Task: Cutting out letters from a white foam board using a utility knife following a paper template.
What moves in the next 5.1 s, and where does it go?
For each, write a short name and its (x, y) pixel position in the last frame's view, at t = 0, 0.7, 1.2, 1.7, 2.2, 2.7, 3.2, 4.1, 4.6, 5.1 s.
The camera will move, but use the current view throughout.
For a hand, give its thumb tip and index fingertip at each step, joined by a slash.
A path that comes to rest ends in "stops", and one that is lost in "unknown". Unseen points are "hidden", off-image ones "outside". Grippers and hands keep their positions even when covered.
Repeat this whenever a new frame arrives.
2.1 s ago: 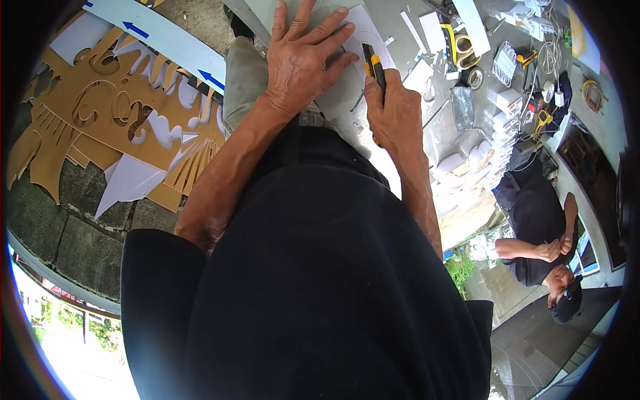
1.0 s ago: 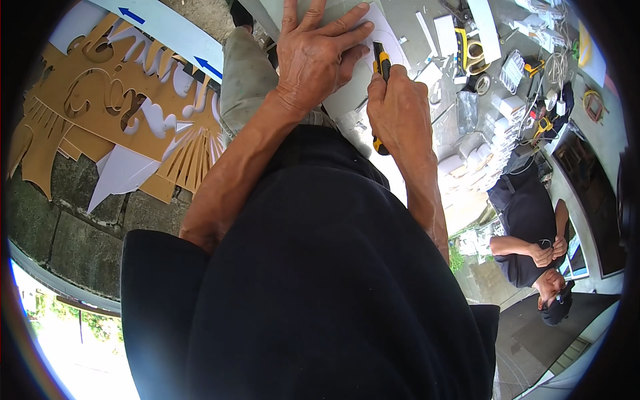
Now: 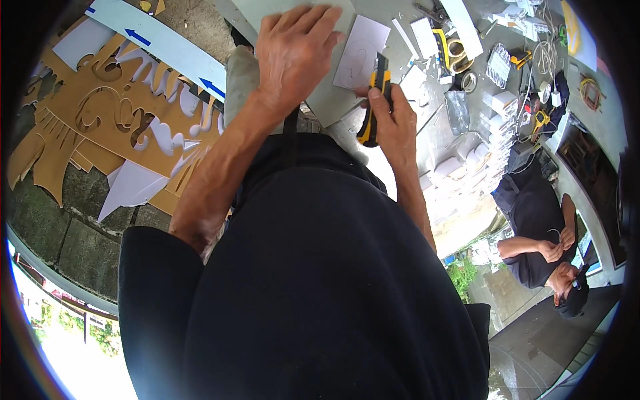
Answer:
yellow and black utility knife: (378, 88) (409, 44) (384, 82) (374, 79) (369, 71) (369, 71) (368, 70) (360, 70) (360, 73) (364, 68)
white foam board piece with traced letter: (361, 54) (357, 46) (334, 59) (338, 55) (339, 57) (339, 57) (339, 58) hidden hidden (338, 57)
left hand: (341, 42)/(347, 19) (327, 68)/(349, 30) (305, 60)/(311, 30) (312, 58)/(324, 30) (317, 55)/(330, 30) stops
right hand: (373, 89)/(372, 94) (399, 46)/(410, 52) (376, 87)/(384, 93) (369, 89)/(380, 91) (366, 80)/(381, 83) (364, 81)/(380, 85) (364, 80)/(380, 83) (366, 85)/(376, 89) (359, 87)/(373, 93) (368, 81)/(380, 85)

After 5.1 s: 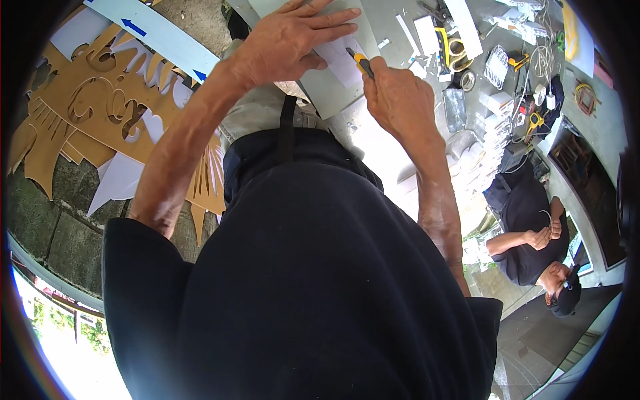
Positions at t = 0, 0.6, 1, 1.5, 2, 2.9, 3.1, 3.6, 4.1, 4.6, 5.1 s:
yellow and black utility knife: (364, 65) (359, 68) (358, 71) (364, 71) (359, 73) (361, 76) (358, 77) (356, 78) (400, 89) (384, 57) (378, 62)
white foam board piece with traced letter: (339, 53) (339, 56) (340, 59) (350, 59) (348, 57) (346, 59) (344, 59) (342, 59) (343, 55) (330, 58) (318, 61)
left hand: (326, 65)/(348, 32) (321, 68)/(344, 40) (321, 69)/(343, 43) (336, 69)/(348, 45) (332, 71)/(345, 46) (322, 79)/(328, 63) (322, 77)/(328, 62) (321, 77)/(326, 60) (324, 71)/(332, 38) (302, 71)/(276, 50) (293, 80)/(266, 61)
right hand: (367, 78)/(378, 82) (362, 84)/(374, 87) (363, 96)/(373, 94) (364, 89)/(377, 91) (354, 96)/(367, 98) (356, 90)/(367, 98) (350, 93)/(361, 100) (350, 89)/(358, 104) (392, 83)/(390, 95) (359, 56)/(378, 48) (356, 64)/(371, 52)

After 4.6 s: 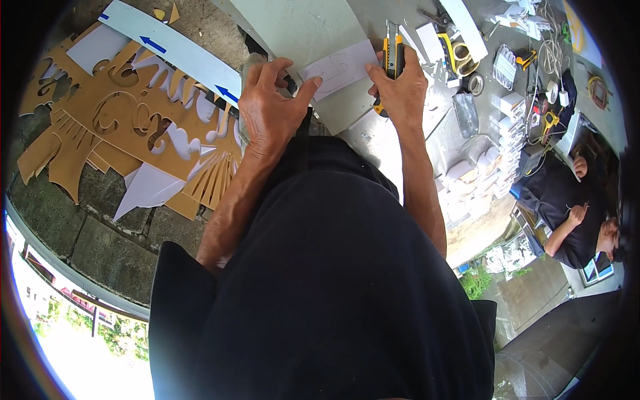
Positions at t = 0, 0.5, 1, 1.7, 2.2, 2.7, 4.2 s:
yellow and black utility knife: (391, 64) (386, 70) (380, 77) (388, 95) (469, 132) (473, 148) (440, 137)
white foam board piece with traced letter: (339, 69) (329, 72) (328, 74) (317, 92) (381, 128) (392, 138) (359, 132)
left hand: (313, 83)/(288, 65) (307, 92)/(279, 75) (309, 99)/(278, 78) (291, 109)/(280, 88) (331, 122)/(342, 133) (353, 137)/(354, 146) (348, 120)/(367, 92)
right hand: (367, 65)/(385, 56) (364, 73)/(378, 61) (360, 82)/(376, 64) (372, 92)/(377, 73) (435, 149)/(459, 105) (437, 153)/(468, 113) (406, 148)/(431, 106)

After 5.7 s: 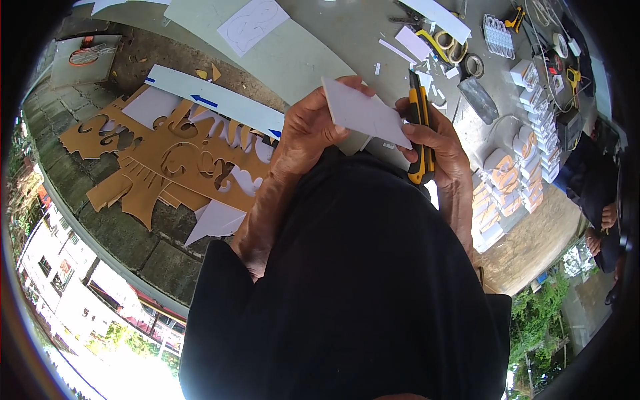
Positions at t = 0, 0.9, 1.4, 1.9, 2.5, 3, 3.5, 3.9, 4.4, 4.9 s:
yellow and black utility knife: (419, 120) (426, 114) (418, 117) (406, 121) (416, 125) (397, 125) (403, 143) (374, 127) (373, 133) (359, 144)
white foam board piece with traced letter: (365, 113) (385, 121) (381, 127) (372, 121) (363, 98) (348, 84) (339, 103) (338, 108) (347, 114) (342, 118)
small white foam cutout scrap: hidden (389, 115) (389, 123) (393, 122) (435, 105) stops
left hand: (345, 118)/(354, 86) (369, 108)/(373, 96) (371, 113)/(374, 102) (363, 107)/(364, 98) (349, 93)/(347, 81) (335, 89)/(330, 80) (333, 77)/(346, 70) (339, 84)/(357, 74) (348, 88)/(368, 88) (340, 95)/(357, 92)
right hand: (405, 127)/(398, 106) (406, 115)/(404, 101) (399, 119)/(396, 105) (401, 115)/(391, 113) (411, 119)/(401, 116) (395, 119)/(386, 123) (404, 131)/(390, 137) (367, 133)/(378, 142) (364, 144)/(381, 141) (361, 152)/(376, 160)

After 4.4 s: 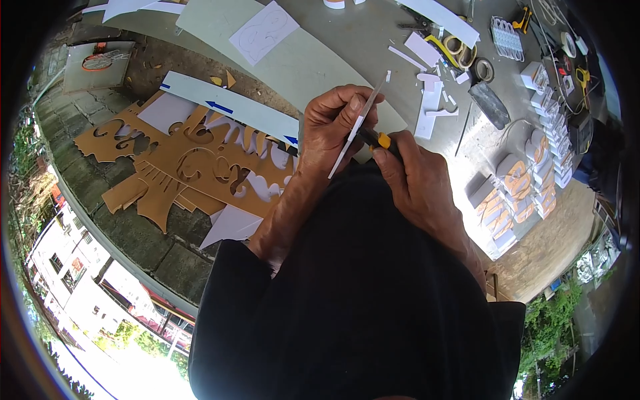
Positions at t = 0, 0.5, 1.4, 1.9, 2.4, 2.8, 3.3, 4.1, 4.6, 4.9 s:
yellow and black utility knife: (383, 143) (370, 154) (369, 170) (372, 166) (380, 162) (378, 172) (377, 160) (375, 161) (379, 188) (373, 165)
white foam board piece with traced letter: (357, 125) (352, 129) (344, 127) (352, 126) (357, 127) (356, 132) stops
left hand: (356, 100)/(377, 99) (350, 106)/(366, 103) (347, 114)/(366, 102) (352, 102)/(370, 103) (356, 104)/(375, 105) (354, 110)/(374, 114) (354, 107)/(375, 111) (359, 107)/(379, 112) (357, 112)/(378, 120) (358, 107)/(380, 114)
right hand: (373, 154)/(391, 151) (371, 162)/(386, 170) (374, 188)/(378, 154) (378, 183)/(383, 150) (378, 170)/(387, 174) (373, 176)/(386, 196) (374, 174)/(392, 171) (374, 176)/(389, 179) (375, 174)/(381, 205) (373, 178)/(386, 186)

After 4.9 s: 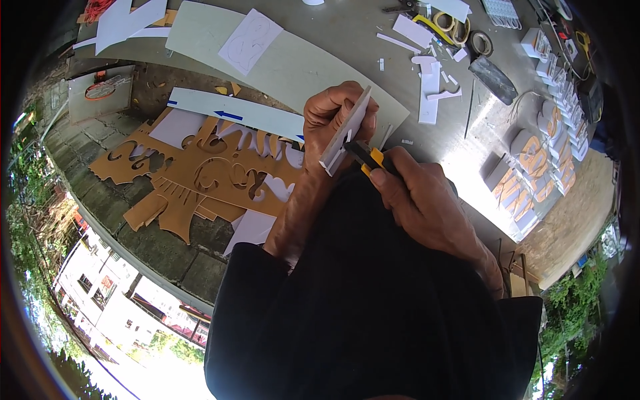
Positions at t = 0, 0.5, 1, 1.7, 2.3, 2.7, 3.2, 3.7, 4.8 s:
yellow and black utility knife: (372, 161) (382, 186) (373, 160) (415, 137) (411, 124) (449, 104) (460, 98) (443, 91) (419, 105)
white foam board piece with traced letter: (345, 131) (350, 137) (350, 132) (324, 106) (339, 106) (382, 110) (399, 120) (399, 127) (414, 122)
left hand: (344, 105)/(370, 108) (347, 116)/(372, 120) (348, 110)/(371, 112) (324, 94)/(351, 81) (344, 87)/(362, 80) (356, 90)/(357, 81) (378, 101)/(376, 86) (390, 112)/(385, 95) (382, 106)/(382, 79)
right hand: (372, 175)/(388, 181) (373, 177)/(386, 205) (373, 176)/(395, 177) (388, 150)/(386, 140) (374, 141)/(380, 113) (421, 95)/(425, 81) (434, 91)/(440, 75) (406, 99)/(427, 81) (419, 114)/(426, 94)

